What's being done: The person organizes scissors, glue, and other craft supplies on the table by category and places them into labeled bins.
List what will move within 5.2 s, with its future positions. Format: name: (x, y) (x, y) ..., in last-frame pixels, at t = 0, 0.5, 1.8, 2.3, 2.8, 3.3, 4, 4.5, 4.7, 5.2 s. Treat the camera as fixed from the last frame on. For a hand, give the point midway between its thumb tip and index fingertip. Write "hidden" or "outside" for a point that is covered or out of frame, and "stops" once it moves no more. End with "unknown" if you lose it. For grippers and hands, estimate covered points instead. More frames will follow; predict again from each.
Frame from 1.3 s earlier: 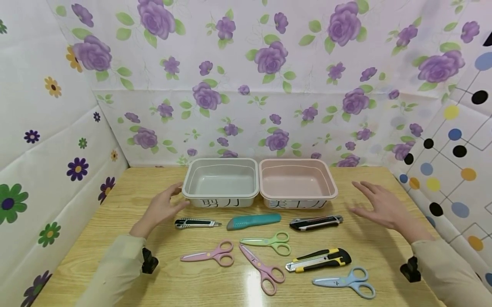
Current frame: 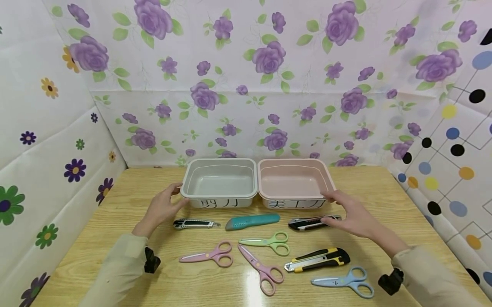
green scissors: (268, 242) (268, 242) (268, 242) (268, 242) (269, 242) (272, 241) (271, 240) (270, 239) (269, 237) (268, 223)
right hand: (316, 204) (301, 216) (279, 240) (277, 241) (277, 241) (278, 239) (278, 238) (278, 235) (276, 234) (276, 220)

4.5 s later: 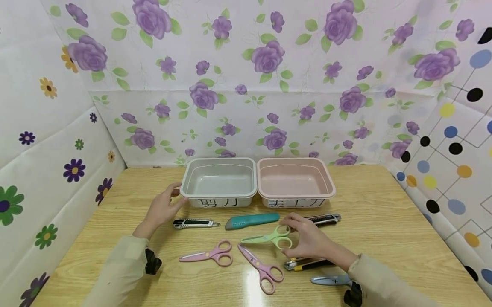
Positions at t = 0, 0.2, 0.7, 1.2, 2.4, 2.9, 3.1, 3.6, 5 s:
green scissors: (270, 238) (268, 236) (268, 222) (262, 206) (255, 189) (253, 184) (251, 183) (245, 183) (236, 185)
right hand: (278, 234) (276, 233) (275, 219) (270, 205) (262, 188) (258, 182) (257, 180) (250, 181) (239, 180)

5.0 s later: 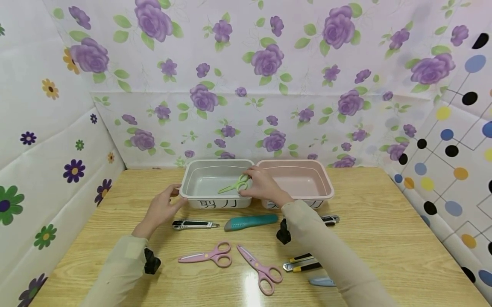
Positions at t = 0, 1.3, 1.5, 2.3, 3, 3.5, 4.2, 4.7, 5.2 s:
right hand: (239, 182) (236, 180) (235, 180) (235, 178) (239, 179) (247, 187) (260, 207) (258, 224) (262, 239)

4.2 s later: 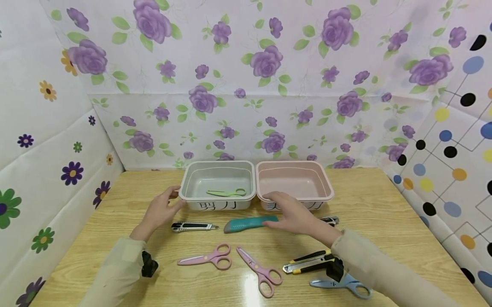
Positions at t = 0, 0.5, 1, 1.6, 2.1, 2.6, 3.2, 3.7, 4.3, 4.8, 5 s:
pink scissors: (259, 269) (259, 269) (259, 269) (259, 269) (259, 269) (259, 270) (258, 268) (260, 263) (262, 264) (264, 259) (264, 259)
right hand: (259, 208) (258, 226) (262, 241) (262, 261) (260, 272) (258, 278) (260, 277) (261, 270) (265, 267) (269, 261) (269, 259)

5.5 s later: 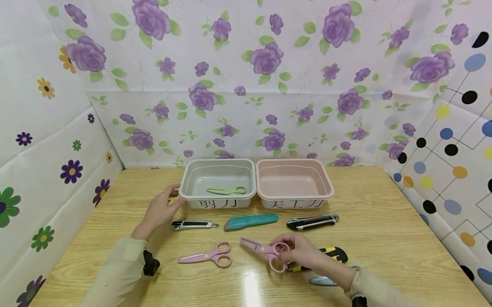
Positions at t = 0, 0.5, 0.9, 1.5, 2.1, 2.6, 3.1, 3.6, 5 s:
pink scissors: (266, 250) (266, 242) (265, 234) (261, 221) (252, 213) (252, 207) (250, 206) (247, 193) (239, 183)
right hand: (271, 250) (272, 242) (270, 234) (266, 220) (257, 212) (256, 206) (257, 201) (255, 187) (244, 177)

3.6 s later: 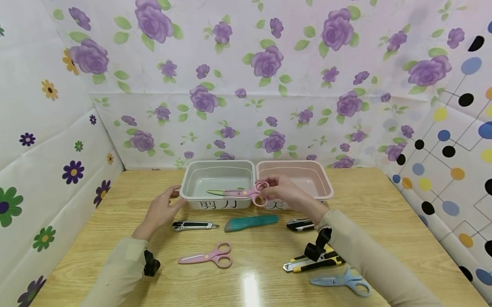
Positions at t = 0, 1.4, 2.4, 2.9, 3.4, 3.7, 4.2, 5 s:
pink scissors: (248, 194) (240, 184) (233, 188) (231, 191) (230, 192) (230, 191) (231, 196) (231, 196)
right hand: (255, 187) (244, 178) (239, 179) (236, 181) (235, 181) (235, 180) (234, 180) (235, 196)

